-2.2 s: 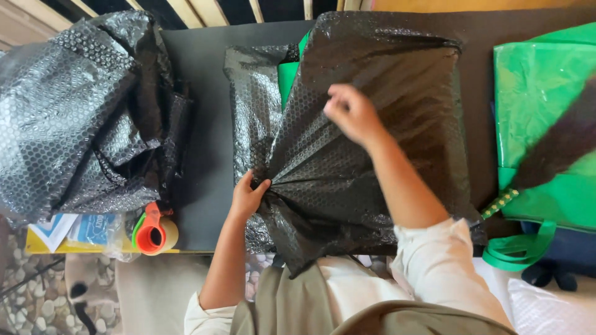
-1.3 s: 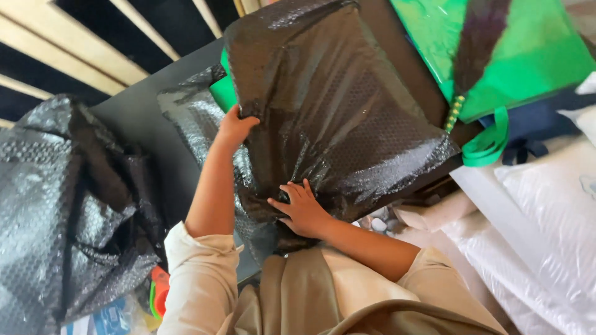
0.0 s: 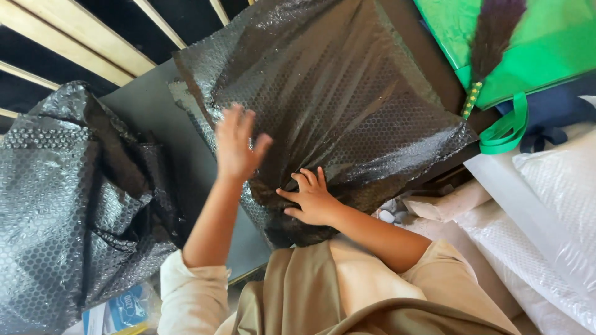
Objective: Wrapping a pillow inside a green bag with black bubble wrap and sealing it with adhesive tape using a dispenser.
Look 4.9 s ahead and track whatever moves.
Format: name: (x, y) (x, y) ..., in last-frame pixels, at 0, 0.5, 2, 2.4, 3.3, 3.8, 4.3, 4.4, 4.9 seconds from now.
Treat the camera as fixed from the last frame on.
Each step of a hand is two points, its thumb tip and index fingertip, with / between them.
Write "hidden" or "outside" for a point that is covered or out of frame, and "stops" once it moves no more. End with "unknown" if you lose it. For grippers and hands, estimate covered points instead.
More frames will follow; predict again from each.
left hand: (265, 136)/(246, 111) (282, 170)/(261, 139) (236, 169)/(228, 152) (265, 182)/(253, 149) (252, 159)/(214, 143) (273, 164)/(257, 141) (274, 166)/(251, 143) (274, 166)/(251, 143) (280, 167)/(254, 144)
right hand: (286, 212)/(278, 193) (441, 130)/(454, 115) (263, 185)/(262, 142) (260, 151)/(255, 146) (257, 191)/(253, 171) (263, 211)/(259, 188) (429, 109)/(430, 97) (445, 117)/(446, 105) (442, 139)/(453, 127)

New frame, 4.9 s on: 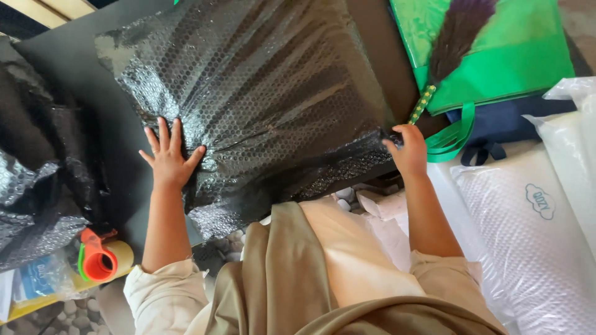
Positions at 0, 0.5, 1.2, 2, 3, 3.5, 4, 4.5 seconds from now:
black bubble wrap around a green pillow bag: (251, 93) (258, 99) (262, 102) (261, 98) (267, 98) (261, 112) (263, 127) (258, 117)
left hand: (204, 150)/(177, 122) (210, 162)/(182, 130) (211, 166)/(183, 133) (214, 164)/(183, 131) (170, 179)/(158, 161) (200, 204)/(187, 178) (198, 226)/(197, 186) (195, 191)/(200, 178)
right hand: (383, 141)/(394, 129) (397, 169)/(398, 164) (397, 49)/(395, 47) outside (237, 175)/(207, 144) (224, 202)/(201, 171) (217, 209)/(196, 177) (207, 191)/(192, 174)

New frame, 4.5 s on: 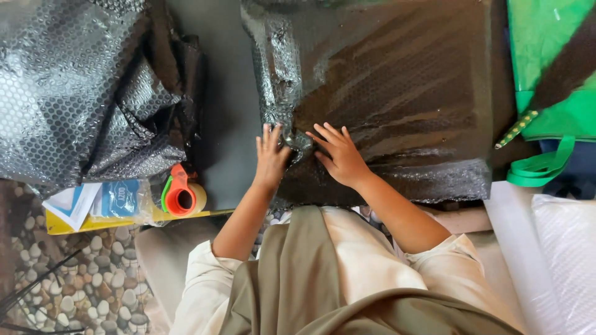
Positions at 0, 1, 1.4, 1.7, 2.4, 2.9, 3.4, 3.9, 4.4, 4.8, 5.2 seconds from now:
black bubble wrap around a green pillow bag: (377, 98) (376, 96) (377, 95) (373, 99) (375, 100) (370, 101) (370, 75) (370, 58) (371, 57) (368, 63) (368, 63)
left hand: (285, 155)/(295, 144) (298, 182)/(302, 150) (319, 163)/(310, 142) (313, 166)/(303, 142) (280, 145)/(257, 126) (283, 143)/(264, 133) (281, 113)/(264, 106) (274, 99)/(257, 91) (251, 123)/(238, 110) (203, 197)/(152, 186) (208, 213)/(165, 193)
right hand: (314, 153)/(306, 134) (311, 158)/(302, 138) (300, 166)/(292, 145) (296, 172)/(291, 143) (288, 192)/(286, 146) (423, 125)/(447, 98) (464, 100)/(490, 89) (465, 80)/(490, 62) (414, 93)/(426, 70) (407, 96)/(416, 73) (347, 120)/(349, 96)

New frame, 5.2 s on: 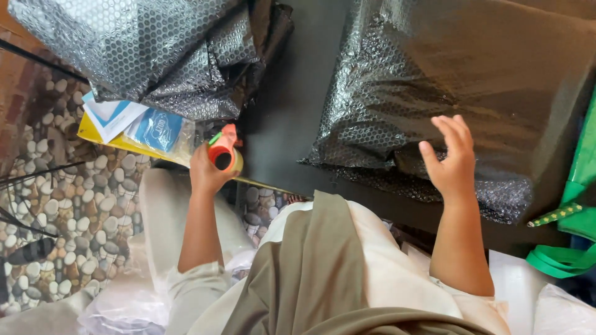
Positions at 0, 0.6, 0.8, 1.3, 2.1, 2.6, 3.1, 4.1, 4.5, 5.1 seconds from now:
orange tape dispenser with tape roll: (223, 154) (327, 190) (344, 195) (352, 195) (346, 183) (357, 194) (351, 196) (322, 217) (313, 219) (303, 217)
strip of clear adhesive tape: hidden hidden hidden hidden hidden hidden (406, 207) (387, 181) (379, 193) (358, 185)
left hand: (237, 176)/(207, 142) (318, 235)/(313, 158) (333, 241)/(333, 163) (343, 237)/(342, 164) (342, 218)/(331, 164) (348, 223)/(342, 211) (347, 230)/(328, 212) (302, 244)/(296, 235) (299, 247)/(297, 241) (286, 239)/(287, 237)
right hand: (422, 143)/(434, 122) (375, 171)/(375, 143) (381, 183)/(377, 158) (387, 177)/(387, 175) (384, 206)/(386, 208) (401, 191)/(407, 188) (423, 200)/(454, 191) (400, 165)/(417, 144) (399, 175)/(420, 150) (365, 168)/(381, 148)

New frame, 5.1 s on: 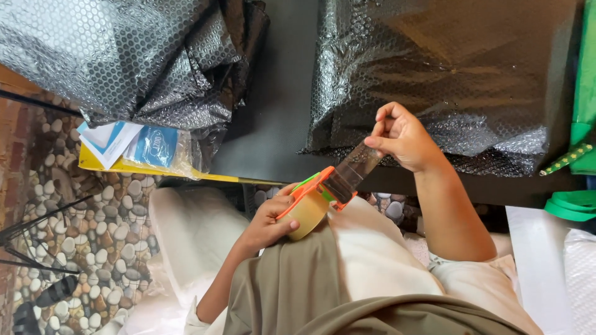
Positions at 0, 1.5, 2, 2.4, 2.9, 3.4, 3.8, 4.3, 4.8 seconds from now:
black bubble wrap around a green pillow bag: (440, 63) (440, 63) (442, 50) (440, 52) (444, 42) (436, 43) (433, 44) (433, 36) (431, 37)
orange tape dispenser with tape roll: (312, 203) (239, 159) stops
strip of clear adhesive tape: (361, 161) hidden hidden hidden (395, 38) (398, 34) (394, 31) (391, 37) (388, 38)
left hand: (299, 225)/(300, 224) (279, 128)/(278, 112) (342, 78)/(349, 41) (330, 90)/(338, 69) (343, 36)/(351, 38) (338, 55)/(327, 59) (336, 61)/(323, 50) (338, 53)/(355, 24) (352, 37)/(334, 15)
right hand: (365, 143)/(377, 120) (474, 115)/(464, 93) (468, 18)/(445, 5) (434, 31)/(410, 17) (418, 34)/(399, 21) (423, 33)/(402, 19) (417, 33)/(402, 19) (417, 36)/(401, 22) (413, 38)/(400, 23)

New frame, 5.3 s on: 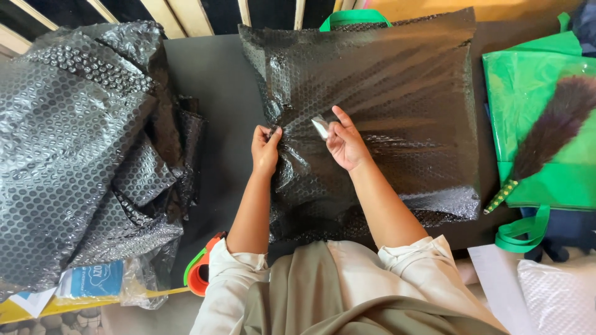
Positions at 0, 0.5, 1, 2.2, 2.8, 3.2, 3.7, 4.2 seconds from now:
black bubble wrap around a green pillow bag: (371, 128) (371, 127) (367, 121) (365, 119) (371, 118) (383, 122) (384, 133) (389, 143)
strip of clear adhesive tape: (320, 127) (276, 104) (281, 99) (272, 100) (277, 98) (286, 102) stops
left hand: (278, 129)/(269, 135) (280, 129)/(272, 134) (280, 129)/(272, 134) (279, 130)/(270, 137) (283, 132)/(263, 128) (277, 147)/(264, 133) (289, 195)/(276, 174) (237, 286)/(196, 262)
right hand: (336, 126)/(334, 107) (285, 102)/(294, 83) (284, 106)/(289, 89) (264, 143)/(262, 113) (274, 134)/(275, 93) (366, 152)/(377, 120) (443, 186)/(475, 170) (381, 224)/(379, 212)

